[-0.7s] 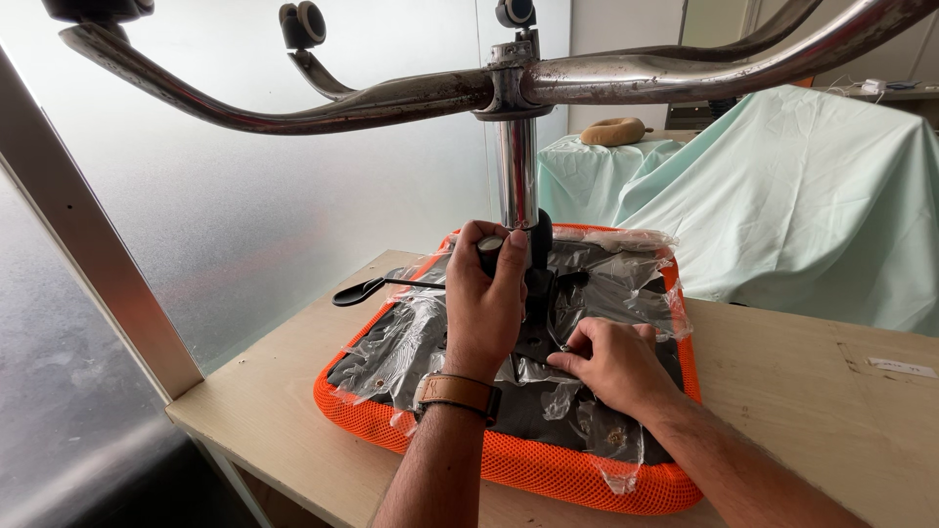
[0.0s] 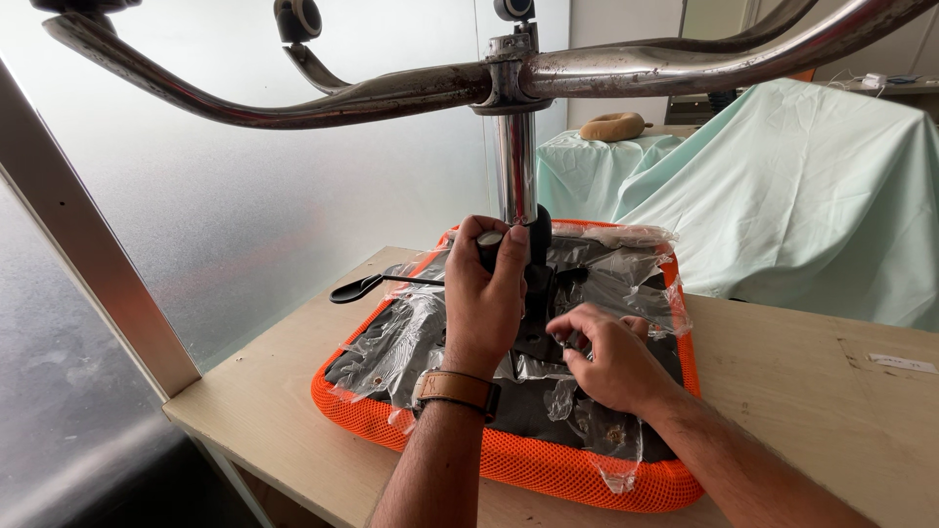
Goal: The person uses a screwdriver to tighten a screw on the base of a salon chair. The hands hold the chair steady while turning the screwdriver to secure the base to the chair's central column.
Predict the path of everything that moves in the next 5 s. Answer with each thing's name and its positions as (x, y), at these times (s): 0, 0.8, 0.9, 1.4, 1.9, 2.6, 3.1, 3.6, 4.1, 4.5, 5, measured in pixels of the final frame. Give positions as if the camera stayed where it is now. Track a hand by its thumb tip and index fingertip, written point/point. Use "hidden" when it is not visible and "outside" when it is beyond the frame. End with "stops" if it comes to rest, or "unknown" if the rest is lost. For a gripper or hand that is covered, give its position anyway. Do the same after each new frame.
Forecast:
black and red screwdriver: (494, 264) (485, 265) (485, 265) (487, 263) (484, 264) (502, 263) (496, 263) (511, 258) (522, 273) (520, 274) (533, 281)
small metal screw: (563, 345) (564, 345) (564, 345) (563, 348) (564, 348) (565, 332) (562, 342) (573, 327) (607, 393) (616, 411) (614, 418)
left hand: (520, 226)/(513, 240) (505, 225)/(501, 242) (505, 226)/(501, 243) (511, 226)/(507, 241) (505, 227)/(501, 244) (531, 231)/(523, 242) (524, 227)/(519, 240) (535, 239)/(526, 234) (548, 258)/(539, 253) (547, 259)/(538, 253) (561, 266)/(547, 251)
right hand: (554, 353)/(551, 334) (554, 351)/(545, 342) (553, 344)/(544, 321) (568, 359)/(548, 333) (559, 352)/(549, 318) (566, 333)/(564, 320) (560, 352)/(564, 342) (569, 333)/(574, 322) (606, 406)/(600, 389) (616, 419)/(613, 412) (614, 430)/(603, 414)

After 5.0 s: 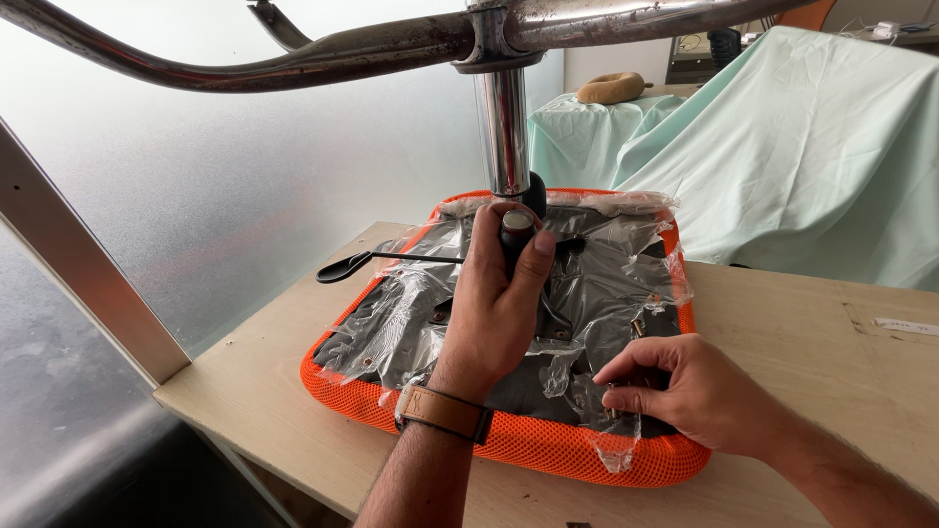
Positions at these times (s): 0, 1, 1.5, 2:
black and red screwdriver: (516, 251) (576, 262) (571, 269) (575, 274)
left hand: (545, 233)/(531, 219) (576, 186)/(584, 190) (564, 188)/(579, 199) (583, 193)/(581, 182)

